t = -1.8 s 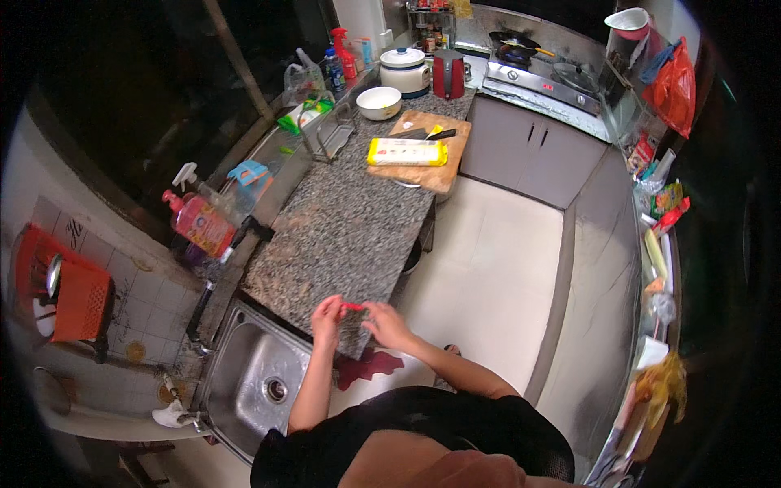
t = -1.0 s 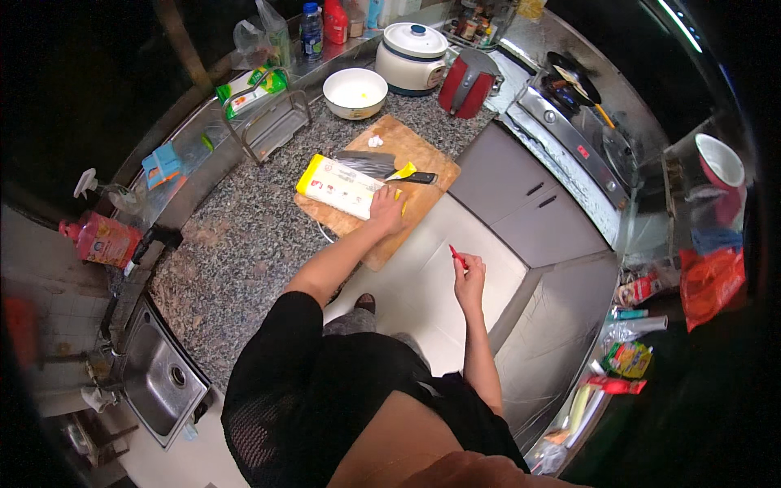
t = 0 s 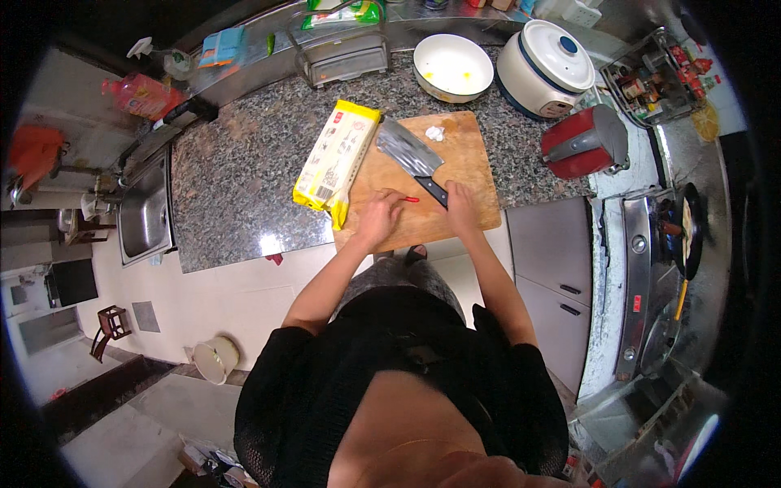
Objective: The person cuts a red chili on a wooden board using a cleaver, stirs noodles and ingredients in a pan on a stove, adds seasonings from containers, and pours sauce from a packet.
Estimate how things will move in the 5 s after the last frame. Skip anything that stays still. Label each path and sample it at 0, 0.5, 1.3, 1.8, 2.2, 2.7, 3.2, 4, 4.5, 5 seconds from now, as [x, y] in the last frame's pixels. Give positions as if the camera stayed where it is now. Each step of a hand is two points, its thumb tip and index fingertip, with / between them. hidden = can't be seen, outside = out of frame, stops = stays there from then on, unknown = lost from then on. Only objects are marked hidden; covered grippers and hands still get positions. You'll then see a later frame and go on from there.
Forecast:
black-handled cleaver: [415, 157] [446, 189] [434, 218] [428, 212] [420, 207] [422, 201] [419, 196] [420, 194] [418, 174] [416, 190]
left hand: [398, 209]/[401, 198] [410, 199]/[410, 194] [409, 209]/[412, 202] [410, 206]/[410, 203] [406, 207]/[408, 203] [406, 201]/[405, 198] [412, 205]/[410, 203] [412, 204]/[410, 203] [412, 203]/[411, 200] [407, 199]/[408, 196]
right hand: [443, 204]/[447, 185] [469, 234]/[479, 229] [459, 264]/[468, 256] [453, 259]/[461, 250] [443, 256]/[452, 249] [438, 249]/[448, 241] [433, 239]/[444, 234] [431, 232]/[442, 226] [426, 213]/[437, 210] [429, 229]/[439, 223]

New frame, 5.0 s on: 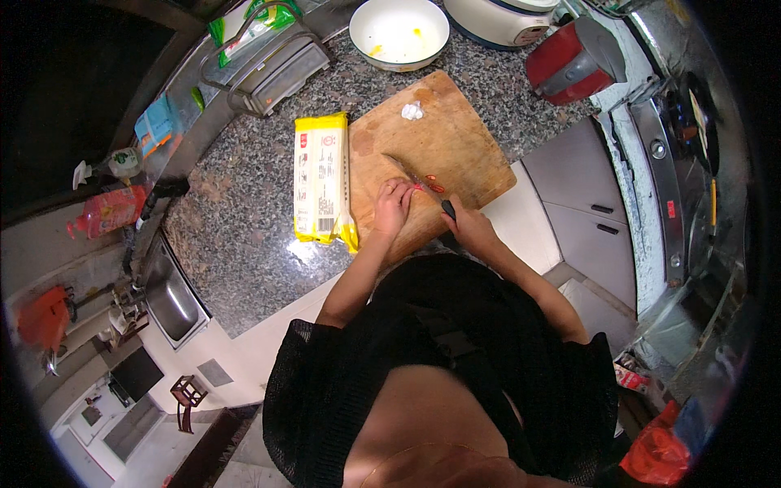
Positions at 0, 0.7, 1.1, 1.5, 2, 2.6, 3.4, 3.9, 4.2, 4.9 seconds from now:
red chili pepper: [427, 185] [428, 181] [428, 182] [429, 182] [431, 182] [430, 180] [374, 176] [381, 178] [373, 182] [356, 193]
black-handled cleaver: [416, 181] [412, 169] [408, 173] [392, 154] [455, 150] [478, 182] [445, 150] [440, 153] stops
left hand: [411, 190]/[411, 186] [414, 188]/[414, 184] [412, 189]/[415, 185] [411, 187]/[414, 184] [422, 190]/[423, 170] [436, 185]/[428, 166] [370, 165]/[370, 161] [380, 162]/[380, 162] [377, 169]/[375, 169] [322, 189]/[324, 186]
right hand: [445, 216]/[453, 204] [441, 204]/[449, 191] [442, 207]/[449, 192] [422, 187]/[431, 174] [480, 191]/[490, 181] [491, 207]/[487, 211] [437, 183]/[443, 181] [443, 199]/[449, 189] [565, 201]/[564, 197] [701, 197]/[709, 191]

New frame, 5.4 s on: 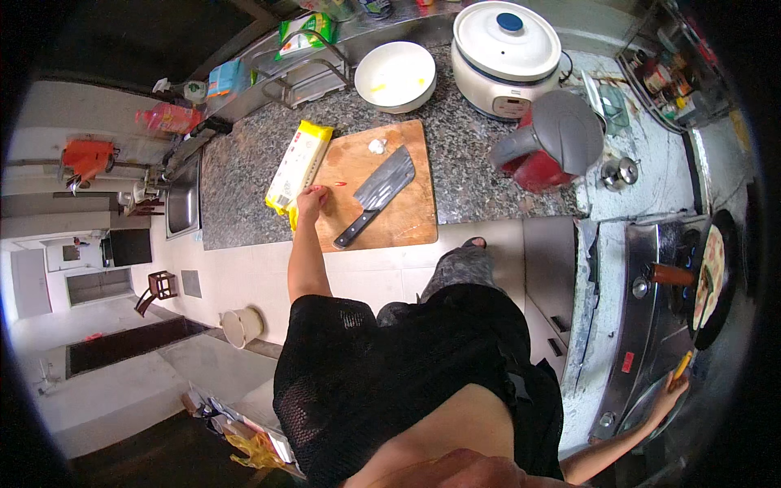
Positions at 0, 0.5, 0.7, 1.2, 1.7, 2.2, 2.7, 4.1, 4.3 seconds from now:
red chili pepper: [320, 192] [427, 180] [503, 176] [704, 190] [716, 289] hidden hidden hidden hidden
yellow-handled metal spatula: [698, 332] [692, 331] [701, 334] [696, 391] [701, 395] [709, 359] [719, 345] [725, 350] [733, 324]
left hand: [327, 187]/[324, 186] [336, 184]/[332, 187] [340, 144]/[336, 146] [699, 198]/[702, 196] [721, 280]/[724, 274] [591, 251]/[593, 246] [636, 294]/[636, 283] [605, 275]/[603, 271] [588, 263]/[583, 261]
right hand: [674, 376]/[682, 373] [672, 373]/[681, 376] [678, 378]/[684, 380] [661, 437]/[667, 440] [659, 441]/[667, 442] [687, 420]/[694, 416] [697, 416]/[705, 414] [699, 414]/[704, 411] [714, 376]/[718, 375]

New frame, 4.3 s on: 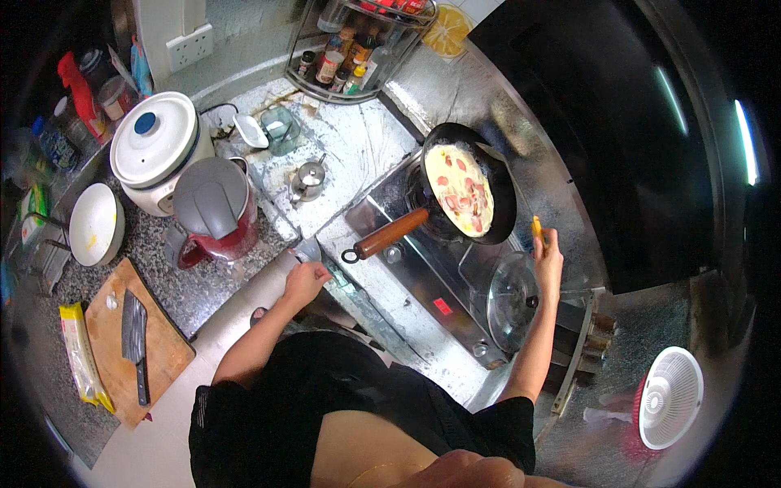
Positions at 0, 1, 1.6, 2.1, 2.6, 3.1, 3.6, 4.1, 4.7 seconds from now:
yellow-handled metal spatula: [520, 193] [527, 274] [505, 226] [494, 215] [503, 238] [498, 239] [496, 246] [498, 224] [498, 224]
seasoning box with white hinged lid: [271, 131] [271, 131] [271, 131] [271, 131] [271, 131] [267, 135] [265, 141] [331, 107] [363, 154]
small dark seasoning spoon: hidden hidden hidden hidden hidden hidden hidden [354, 121] [376, 170]
left hand: [329, 275]/[324, 276] [311, 283]/[307, 279] [306, 277]/[302, 273] [303, 246]/[303, 245] [231, 134]/[225, 141] [248, 162]/[250, 157] [254, 147]/[256, 150] [309, 117]/[317, 114] [338, 163]/[355, 160]
right hand: [539, 239]/[544, 233] [556, 334]/[566, 322] [525, 286]/[531, 279] [517, 267]/[521, 259] [521, 291]/[527, 281] [514, 289]/[522, 277] [517, 301]/[526, 283] [462, 166]/[457, 155] [408, 177]/[409, 172]

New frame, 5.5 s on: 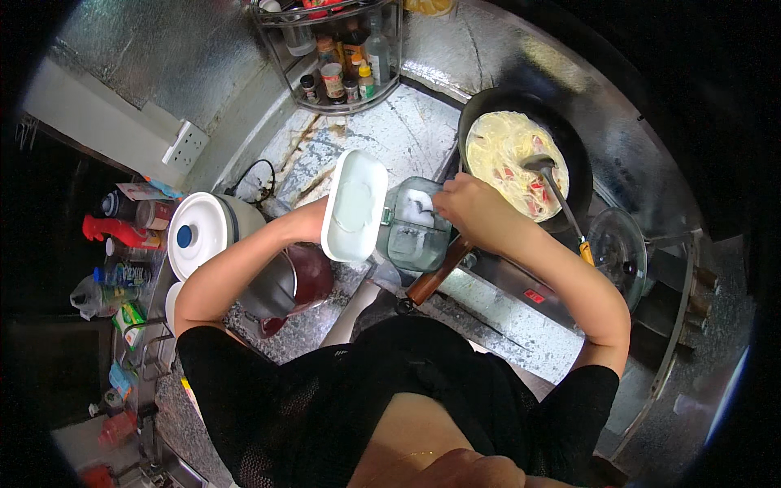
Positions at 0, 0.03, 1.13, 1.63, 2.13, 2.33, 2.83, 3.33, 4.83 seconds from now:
yellow-handled metal spatula: [565, 209] [565, 209] [565, 209] [565, 209] [565, 209] [565, 209] [565, 209] [565, 209] [555, 174]
seasoning box with white hinged lid: [393, 218] [392, 219] [404, 191] [405, 193] [418, 194] [419, 193] [414, 195] [410, 196] [327, 158]
small dark seasoning spoon: [426, 210] [425, 210] [528, 139] [549, 160] [481, 173] [435, 181] [438, 194] [537, 162] hidden
left hand: [357, 244]/[373, 214] [357, 245]/[372, 215] [366, 219]/[380, 199] [369, 207]/[382, 199] [381, 217]/[391, 202] [380, 218]/[391, 201] [379, 221]/[390, 200] [373, 217]/[385, 203] [318, 197]/[322, 189]
right hand: [452, 213]/[449, 211] [451, 213]/[448, 211] [551, 150]/[549, 150] [569, 170]/[568, 170] [517, 178]/[514, 177] [468, 181]/[468, 184] [468, 195]/[468, 194] [553, 166]/[552, 169] [564, 225]/[575, 219]

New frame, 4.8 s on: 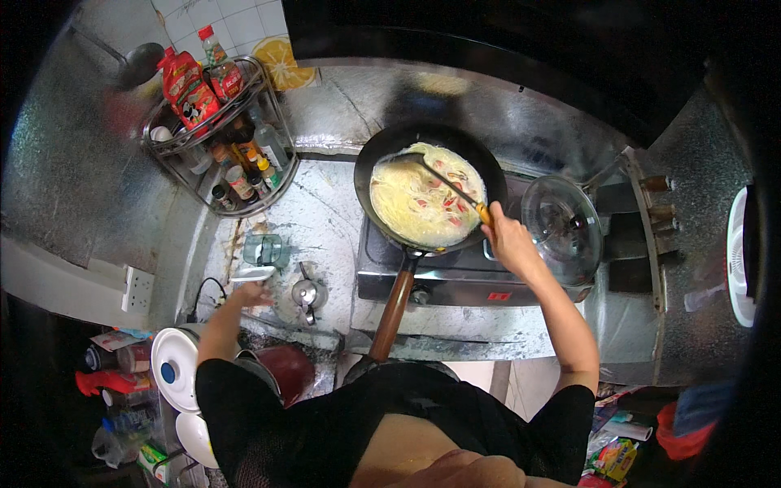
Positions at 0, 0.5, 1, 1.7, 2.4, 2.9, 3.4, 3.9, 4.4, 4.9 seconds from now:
yellow-handled metal spatula: [455, 189] [512, 242] [505, 225] [499, 204] [494, 240] [507, 216] [488, 207] [501, 228] [498, 225] [492, 222]
left hand: [268, 295]/[269, 287] [311, 285]/[312, 269] [403, 334]/[391, 311] [402, 333]/[391, 311] [406, 332]/[391, 309] [405, 331]/[391, 306] [381, 327]/[373, 297] [292, 229]/[279, 223] [243, 160]/[229, 164] [230, 162]/[218, 157]
right hand: [487, 227]/[495, 216] [567, 278]/[572, 265] [548, 253]/[554, 240] [531, 217]/[534, 234] [538, 251]/[530, 274] [551, 230]/[554, 244] [534, 241]/[540, 234] [555, 267]/[561, 252] [561, 276]/[565, 259] [543, 275]/[555, 261]

